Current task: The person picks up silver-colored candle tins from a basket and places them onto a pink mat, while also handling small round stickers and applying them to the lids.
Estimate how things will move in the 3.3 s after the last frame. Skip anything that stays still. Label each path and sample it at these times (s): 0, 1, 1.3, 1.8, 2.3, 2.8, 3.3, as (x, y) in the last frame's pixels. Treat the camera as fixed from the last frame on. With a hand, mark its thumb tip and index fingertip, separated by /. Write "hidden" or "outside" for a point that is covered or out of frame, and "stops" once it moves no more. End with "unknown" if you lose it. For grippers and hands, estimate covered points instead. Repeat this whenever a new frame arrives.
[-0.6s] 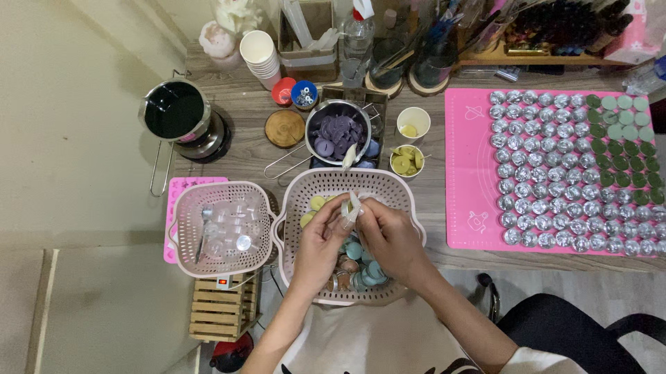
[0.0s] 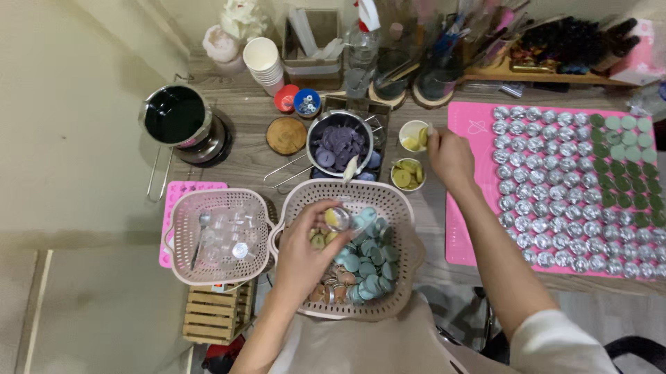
silver foil candle tin: (338, 218) (361, 215) (363, 221) (399, 224) (437, 216) (479, 212) hidden
yellow wax piece: (331, 218) (356, 216) (358, 222) (399, 223) (416, 185) (430, 153) (442, 127)
left hand: (350, 238)/(338, 203) (375, 232)/(357, 199) (379, 240)/(361, 205) (395, 243)/(398, 205) (425, 210)/(428, 199) (424, 131)/(422, 121) (429, 177)/(431, 158)
right hand: (432, 131)/(434, 138) (379, 209)/(358, 202) (380, 214)/(363, 213) (415, 216)/(403, 220) (453, 214)/(445, 214) (497, 214)/(489, 214) (477, 136)/(479, 136)

